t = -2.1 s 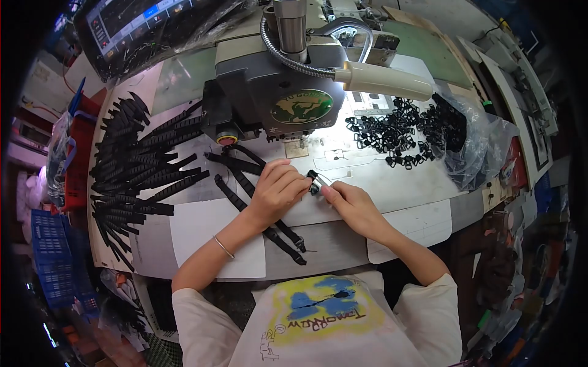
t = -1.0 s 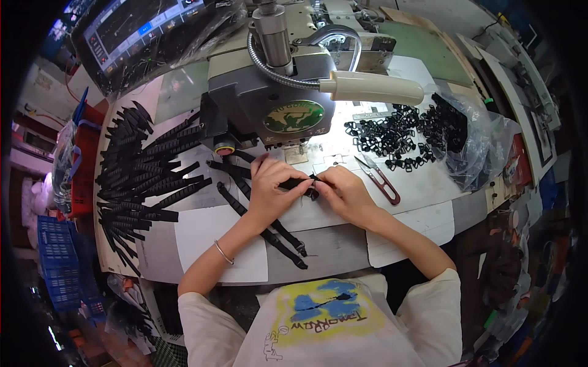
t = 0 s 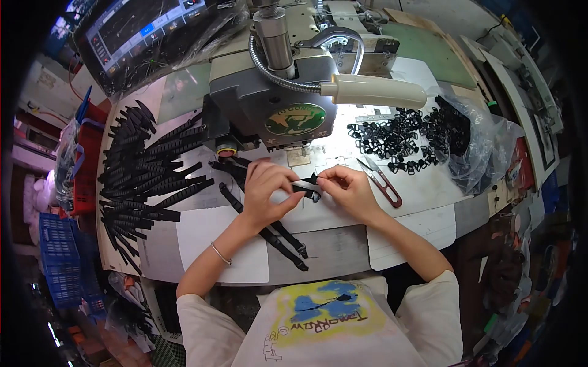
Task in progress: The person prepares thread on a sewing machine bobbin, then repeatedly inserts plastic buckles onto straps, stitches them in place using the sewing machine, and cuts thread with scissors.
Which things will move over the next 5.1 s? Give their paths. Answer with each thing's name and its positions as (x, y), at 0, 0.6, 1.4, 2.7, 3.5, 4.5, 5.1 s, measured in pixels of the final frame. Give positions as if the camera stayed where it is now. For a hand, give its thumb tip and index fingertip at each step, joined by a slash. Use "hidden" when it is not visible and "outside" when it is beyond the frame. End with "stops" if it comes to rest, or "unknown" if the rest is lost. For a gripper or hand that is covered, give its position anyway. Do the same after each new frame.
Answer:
black strap with buckles 1: (301, 184) (286, 185) (287, 192) (290, 186) (258, 161) (251, 154) (252, 157)
left hand: (301, 192)/(293, 184) (303, 191)/(297, 186) (286, 165)/(288, 168) (300, 189)/(300, 184) (289, 170)/(290, 166) (279, 163)/(298, 155) (282, 167)/(299, 154)
right hand: (320, 184)/(319, 182) (318, 193)/(315, 185) (315, 192)/(312, 187) (320, 182)/(317, 184) (310, 158)/(311, 164) (311, 151)/(314, 152) (313, 152)/(313, 145)

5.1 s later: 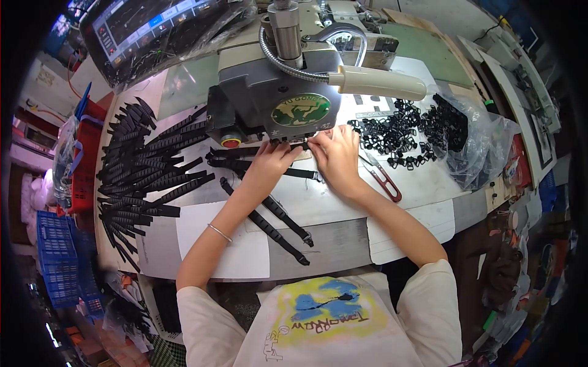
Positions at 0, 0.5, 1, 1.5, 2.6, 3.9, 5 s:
black strap with buckles 1: (254, 151) (247, 154) (247, 153) (249, 153) (260, 150) (291, 190) (310, 168)
left hand: (284, 161)/(300, 149) (276, 168)/(295, 150) (274, 171)/(296, 150) (274, 171)/(295, 151) (221, 159)/(213, 145) (282, 200)/(271, 162) (319, 196)/(321, 190)
right hand: (314, 146)/(314, 139) (312, 149)/(312, 144) (312, 149)/(312, 143) (312, 149)/(312, 144) (311, 149)/(311, 144) (296, 204)/(296, 196) (335, 193)/(336, 193)

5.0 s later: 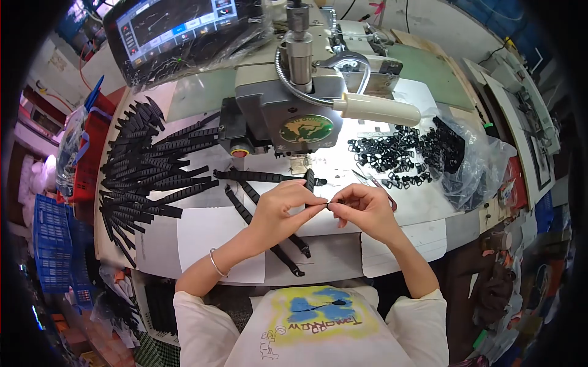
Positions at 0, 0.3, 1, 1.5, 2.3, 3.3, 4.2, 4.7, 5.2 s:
black strap with buckles 1: (311, 182) (323, 184) (318, 222) (296, 170) (290, 163) (247, 173) (251, 170) (260, 165) (257, 165)
left hand: (317, 208)/(320, 203) (289, 253)/(291, 245) (318, 229)/(314, 212) (276, 175)/(284, 171) (296, 174)/(294, 166) (290, 173)/(293, 170) (286, 175)/(299, 163) (287, 183)/(300, 164) (282, 187)/(300, 165)
right hand: (333, 207)/(333, 206) (354, 193)/(352, 189) (339, 236)/(340, 224) (316, 168)/(314, 172) (311, 166)/(310, 171) (314, 160)/(321, 166) (314, 162)/(317, 158) (317, 158)/(319, 156) (314, 158)/(320, 153)

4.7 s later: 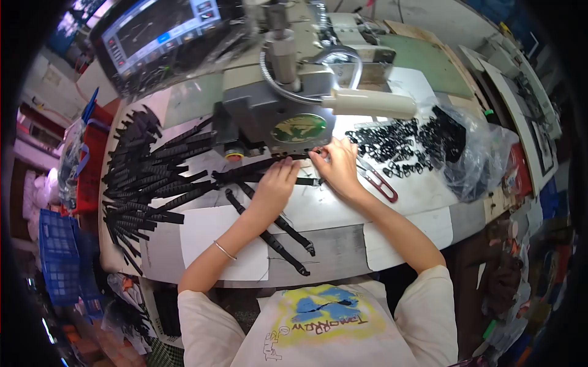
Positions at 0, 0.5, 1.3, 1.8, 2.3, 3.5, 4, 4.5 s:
red-handled thread snips: (379, 181) (379, 181) (391, 175) (493, 196) hidden hidden hidden hidden
black strap with buckles 1: (257, 166) (255, 165) (274, 160) (272, 162) (259, 184) (266, 169) (248, 185) (239, 231)
black strap with buckles 2: (304, 182) (304, 182) (304, 182) (304, 182) hidden (259, 176) (246, 189) (238, 235)
black strap with buckles 3: (287, 227) (287, 227) (287, 227) (287, 227) (287, 227) (270, 203) (248, 193) (242, 237)
black strap with buckles 4: (268, 238) (268, 238) (268, 238) (268, 238) (268, 238) (268, 238) (261, 230) (267, 226)
left hand: (286, 182)/(298, 162) (282, 186)/(297, 164) (282, 169)/(288, 159) (286, 165)/(286, 157) (293, 193)/(292, 188) (234, 183)/(231, 172) (217, 200)/(215, 197) (221, 242)/(208, 238)
right hand: (314, 155)/(317, 152) (311, 155)/(318, 150) (404, 184)/(405, 184) (497, 198)/(503, 200) (459, 180)/(462, 174) (271, 192)/(285, 184) (259, 209)/(271, 201) (265, 248)/(272, 236)

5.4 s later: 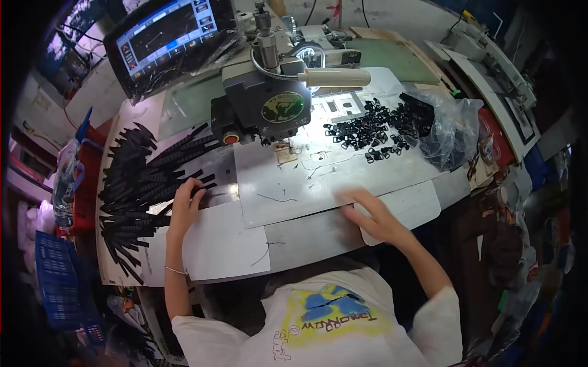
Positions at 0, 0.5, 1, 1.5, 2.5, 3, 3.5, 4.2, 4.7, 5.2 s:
black ribbed strap: (176, 202) (211, 173) (223, 186) (239, 177) (242, 177) (227, 182) (222, 181) (228, 186) (241, 164) (250, 153)
black plastic buckle 1: hidden hidden (373, 142) (368, 140) (300, 179) (303, 167) (298, 171) (298, 163) (293, 147) (294, 144)
left hand: (203, 192)/(200, 189) (253, 160)/(251, 154) (267, 199)/(265, 195) (296, 186)/(292, 183) (291, 181)/(290, 180) (287, 173)/(283, 172) (290, 178)/(288, 173) (285, 173)/(285, 161) (274, 164)/(285, 152) (276, 172)/(291, 152)
right hand: (347, 214)/(341, 198) (276, 261)/(271, 257) (375, 144)/(375, 141) (367, 141)/(370, 139) (301, 184)/(299, 180) (307, 173)/(310, 174) (301, 180)/(301, 173) (299, 161)/(300, 165) (297, 146)/(298, 151) (296, 143)/(299, 141)

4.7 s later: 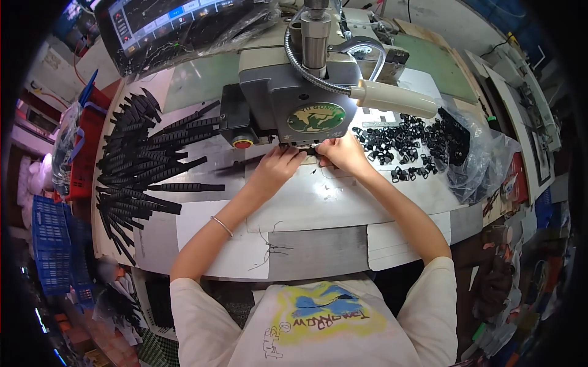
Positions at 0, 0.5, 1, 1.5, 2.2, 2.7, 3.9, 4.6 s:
black ribbed strap: (253, 161) (263, 152) (255, 156) (254, 154) (233, 185) (252, 192) (248, 188) (253, 191)
black plastic buckle 1: (314, 147) (316, 146) hidden hidden (275, 226) (212, 191) (205, 194) (205, 195)
black plastic buckle 2: hidden hidden hidden hidden hidden (358, 128) (319, 176) (315, 187)
left hand: (290, 165)/(305, 153) (291, 174)/(312, 155) (290, 182)/(310, 157) (229, 161)/(218, 156) (175, 160)/(182, 154) (301, 194)/(301, 193) (307, 182)/(304, 178) (312, 193)/(312, 184)
right hand: (319, 147)/(319, 152) (319, 145)/(323, 143) (319, 152)/(321, 144) (318, 153)/(322, 144) (319, 190)/(321, 186) (357, 135)/(365, 135) (322, 184)/(327, 187) (320, 196)/(317, 187)

